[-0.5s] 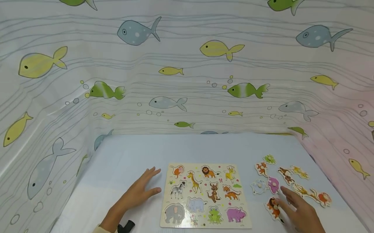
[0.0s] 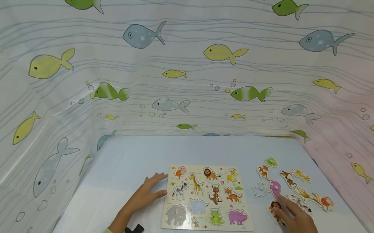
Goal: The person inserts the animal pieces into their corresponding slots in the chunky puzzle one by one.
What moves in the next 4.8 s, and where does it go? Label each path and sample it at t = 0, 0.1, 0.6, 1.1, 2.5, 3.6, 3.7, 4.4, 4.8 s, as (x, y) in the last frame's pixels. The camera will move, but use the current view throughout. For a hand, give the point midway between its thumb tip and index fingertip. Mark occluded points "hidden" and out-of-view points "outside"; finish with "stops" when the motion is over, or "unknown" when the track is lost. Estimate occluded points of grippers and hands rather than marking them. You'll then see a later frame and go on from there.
lion puzzle piece: (275, 208) (275, 208) (274, 209) (274, 209) (241, 181) (213, 168) (212, 168) (209, 170) (209, 171)
right hand: (272, 202) (272, 203) (271, 208) (271, 210) (240, 182) (209, 168) (208, 168) (206, 171) (206, 171)

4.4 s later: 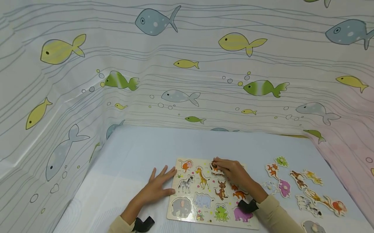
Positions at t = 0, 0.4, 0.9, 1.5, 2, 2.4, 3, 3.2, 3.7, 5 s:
right hand: (213, 167) (213, 167) (212, 169) (212, 169) (213, 166) (226, 162) (255, 162) (263, 162) (273, 164) (271, 168)

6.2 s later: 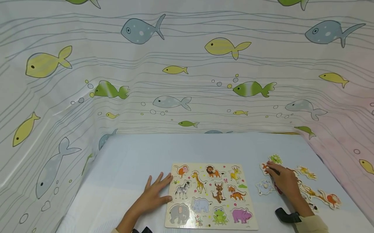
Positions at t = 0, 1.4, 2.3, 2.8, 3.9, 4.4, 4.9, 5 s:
orange tiger puzzle piece: (266, 168) (254, 166) (245, 180) (238, 187) (234, 192) stops
right hand: (266, 167) (254, 167) (243, 180) (236, 189) (231, 192) stops

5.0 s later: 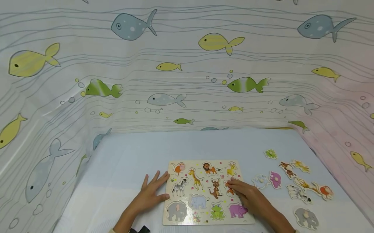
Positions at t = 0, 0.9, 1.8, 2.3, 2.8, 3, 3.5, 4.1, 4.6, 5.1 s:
yellow deer puzzle piece: (301, 166) (301, 166) (301, 166) (301, 166) (297, 164) (298, 164) (298, 163) (302, 162) (291, 158) (283, 154)
right hand: (227, 189) (256, 174) (299, 154) (300, 158) (296, 163) (296, 163) (295, 164) (299, 161) (290, 157) (283, 157)

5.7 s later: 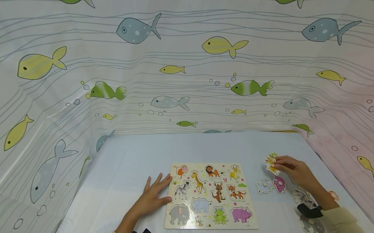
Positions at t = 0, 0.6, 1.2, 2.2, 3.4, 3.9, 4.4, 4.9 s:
yellow deer puzzle piece: (272, 166) (259, 168) (252, 167) (238, 170) (234, 173) stops
right hand: (273, 166) (259, 168) (250, 168) (237, 168) (232, 173) (231, 173) (237, 165) (263, 154)

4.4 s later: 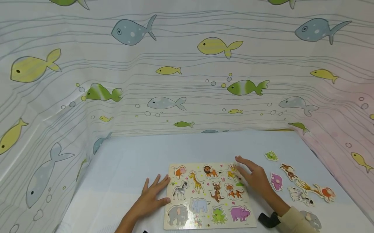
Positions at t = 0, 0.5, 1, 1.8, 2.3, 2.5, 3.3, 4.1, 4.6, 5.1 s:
green frog puzzle piece: (271, 156) (271, 156) (271, 156) (270, 155) (269, 155) (270, 155) (269, 151) (266, 151) (268, 155) (262, 164)
right hand: (234, 164) (260, 152) (270, 150) (269, 153) (268, 155) (268, 155) (269, 151) (264, 150) (266, 154) (262, 165)

